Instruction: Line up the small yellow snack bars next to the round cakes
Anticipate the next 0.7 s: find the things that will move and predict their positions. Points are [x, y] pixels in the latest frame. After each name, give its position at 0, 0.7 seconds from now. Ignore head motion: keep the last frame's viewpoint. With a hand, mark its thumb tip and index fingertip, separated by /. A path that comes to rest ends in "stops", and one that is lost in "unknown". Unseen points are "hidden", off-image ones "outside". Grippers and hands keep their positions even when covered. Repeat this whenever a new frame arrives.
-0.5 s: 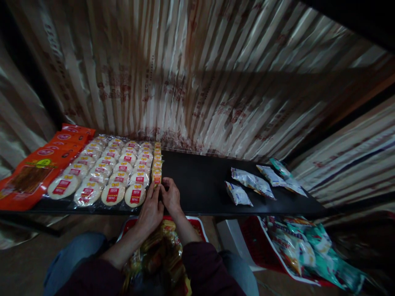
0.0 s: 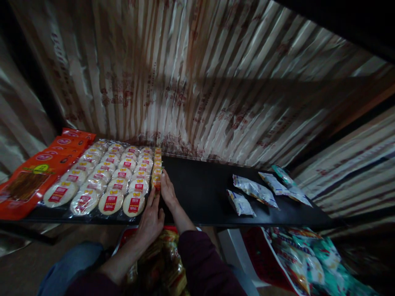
left hand: [160, 208]/[160, 192] [161, 216]/[170, 208]
right hand: [163, 174]/[163, 170] [176, 185]/[174, 178]

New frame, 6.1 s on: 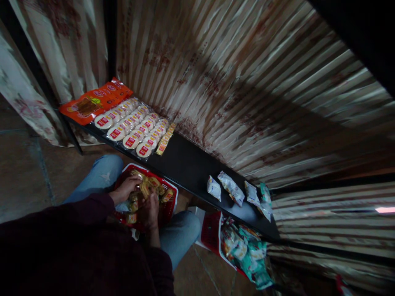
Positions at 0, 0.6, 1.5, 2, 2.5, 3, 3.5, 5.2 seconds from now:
small yellow snack bar: [145, 189] [143, 195] [134, 205] [134, 205] [134, 204] [132, 206] [132, 204] [133, 202]
left hand: [144, 181]/[143, 182] [142, 194]/[142, 192] [133, 209]/[134, 202] [133, 207]/[132, 204] [134, 212]/[137, 203] [132, 211]/[134, 207] [133, 207]/[133, 203] [131, 210]/[138, 198]

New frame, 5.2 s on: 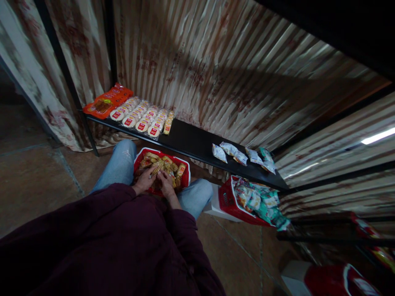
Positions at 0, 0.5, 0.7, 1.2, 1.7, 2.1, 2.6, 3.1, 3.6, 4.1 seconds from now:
small yellow snack bar: [156, 170] [159, 168] [160, 168] [166, 146] [168, 134] stops
left hand: [155, 176]/[159, 167] [155, 176]/[159, 169] [156, 174]/[161, 166] [159, 157]/[165, 149] [163, 143]/[167, 136] [164, 140]/[169, 134] [164, 140]/[168, 134] [164, 142]/[168, 135] [164, 142]/[168, 134] [162, 147]/[168, 143]

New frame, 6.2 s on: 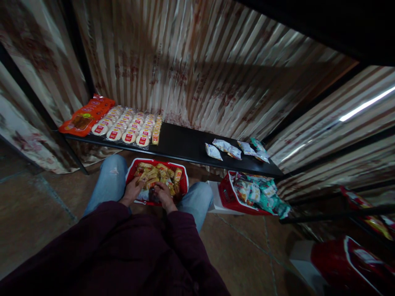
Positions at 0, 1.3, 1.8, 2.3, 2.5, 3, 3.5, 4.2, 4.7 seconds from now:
left hand: [143, 180]/[144, 178] [148, 187]/[149, 182] [145, 181]/[143, 179] [146, 183]/[145, 177] [146, 183]/[146, 176] [146, 182]/[146, 179] [148, 183]/[147, 180] [148, 184]/[149, 182] [144, 182]/[146, 180]

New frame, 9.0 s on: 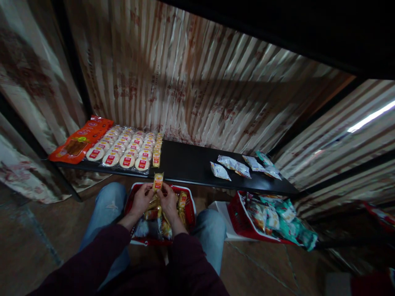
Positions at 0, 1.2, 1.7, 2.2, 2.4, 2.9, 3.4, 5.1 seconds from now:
small yellow snack bar: [158, 183] [156, 165] [157, 163] [156, 164] stops
left hand: [154, 189]/[154, 187] [152, 174]/[155, 166] [152, 174]/[156, 166] [153, 176]/[156, 166] [152, 175]/[156, 167] [152, 177]/[155, 168] [150, 213]/[150, 205] [153, 214]/[152, 209]
right hand: [158, 189]/[159, 182] [158, 171]/[159, 166] [161, 166]/[161, 161] [159, 167]/[159, 161] [158, 169]/[159, 162] [161, 172]/[161, 163] [170, 204]/[167, 198] [161, 211]/[161, 205]

